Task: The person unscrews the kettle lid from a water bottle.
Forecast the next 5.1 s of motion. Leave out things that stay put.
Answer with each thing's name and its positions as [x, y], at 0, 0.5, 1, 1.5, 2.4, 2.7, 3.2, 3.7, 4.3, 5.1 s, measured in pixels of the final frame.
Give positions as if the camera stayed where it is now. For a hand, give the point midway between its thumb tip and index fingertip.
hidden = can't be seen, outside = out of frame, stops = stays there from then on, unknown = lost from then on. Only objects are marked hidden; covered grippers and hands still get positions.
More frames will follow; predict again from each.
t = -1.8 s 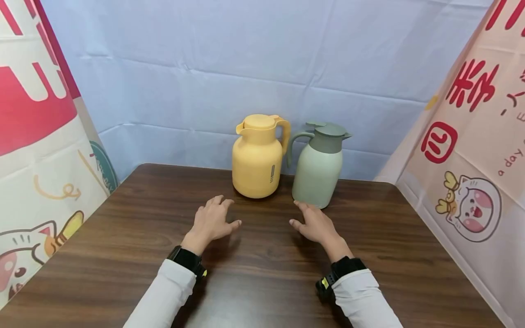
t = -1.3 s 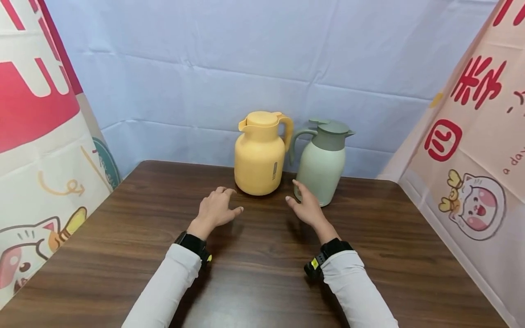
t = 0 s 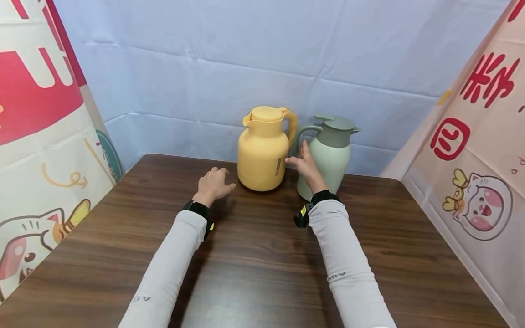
green thermos kettle: [329, 163] [329, 163] [330, 164] [329, 164] [325, 164] [321, 166] [316, 171] [310, 177] [301, 183] [290, 193]
green kettle lid with white stopper: [338, 122] [338, 122] [339, 124] [338, 124] [338, 126] [338, 126] [333, 130] [325, 134] [314, 139] [302, 147]
left hand: [238, 179] [238, 180] [240, 183] [237, 185] [243, 192] [247, 195] [251, 199] [257, 206] [258, 210] [257, 219]
right hand: [302, 148] [299, 147] [308, 150] [311, 147] [323, 159] [334, 167] [342, 174] [339, 182] [333, 189] [327, 199]

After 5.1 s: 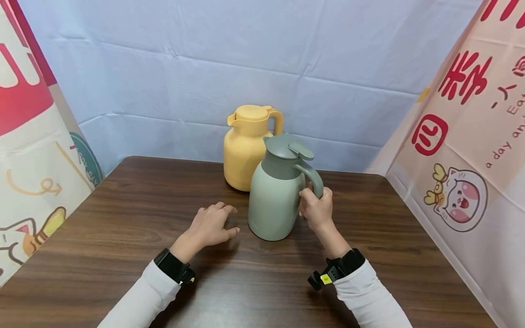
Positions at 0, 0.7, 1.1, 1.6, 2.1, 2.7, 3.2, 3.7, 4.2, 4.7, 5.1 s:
green thermos kettle: [276, 194] [267, 207] stops
green kettle lid with white stopper: [287, 147] [276, 156] [275, 157] [275, 157] [275, 157] [275, 157] [275, 157] [282, 157] stops
left hand: [244, 220] [239, 223] [235, 225] [237, 226] [240, 205] [258, 175] [276, 163] [292, 162] [299, 161] stops
right hand: [313, 198] [308, 206] stops

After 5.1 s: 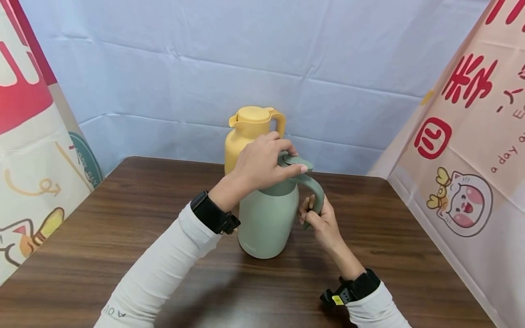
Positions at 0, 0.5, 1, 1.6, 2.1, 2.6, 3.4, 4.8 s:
green kettle lid with white stopper: [285, 160] [281, 163] [281, 163] [277, 161] stops
left hand: [305, 163] [303, 158] [299, 150] [295, 140] [291, 144] [282, 141] [263, 148] [275, 181]

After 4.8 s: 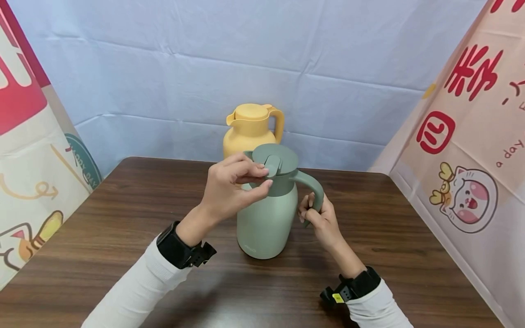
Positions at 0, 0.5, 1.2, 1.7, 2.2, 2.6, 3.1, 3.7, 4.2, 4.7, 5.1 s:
left hand: [274, 181] [292, 179] [297, 181] [285, 187] [283, 179] [287, 169] [289, 165] [289, 160] stops

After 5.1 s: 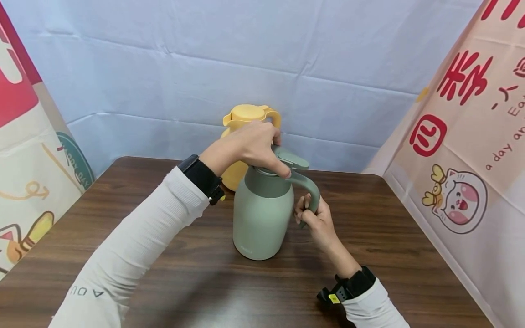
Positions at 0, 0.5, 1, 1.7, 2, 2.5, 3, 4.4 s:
green kettle lid with white stopper: [281, 159] [280, 159] [275, 159] [276, 157] [276, 154] [265, 143] [238, 144] [204, 175]
left hand: [287, 163] [288, 161] [291, 160] [292, 163] [292, 158] [281, 144] [253, 142] [219, 175]

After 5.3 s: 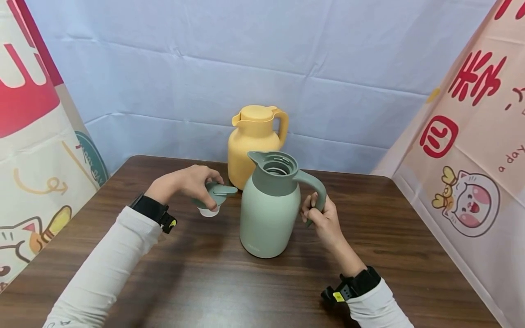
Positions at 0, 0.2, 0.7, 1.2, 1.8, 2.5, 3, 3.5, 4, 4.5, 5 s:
green kettle lid with white stopper: [212, 197] [213, 201] [212, 208] [210, 218] [215, 223] [210, 209] [209, 212] [212, 211] [213, 216] [213, 226] [212, 233]
left hand: [227, 196] [228, 200] [228, 207] [225, 213] [217, 218] [211, 210] [214, 214] [216, 216] [217, 221] [218, 231] [215, 235]

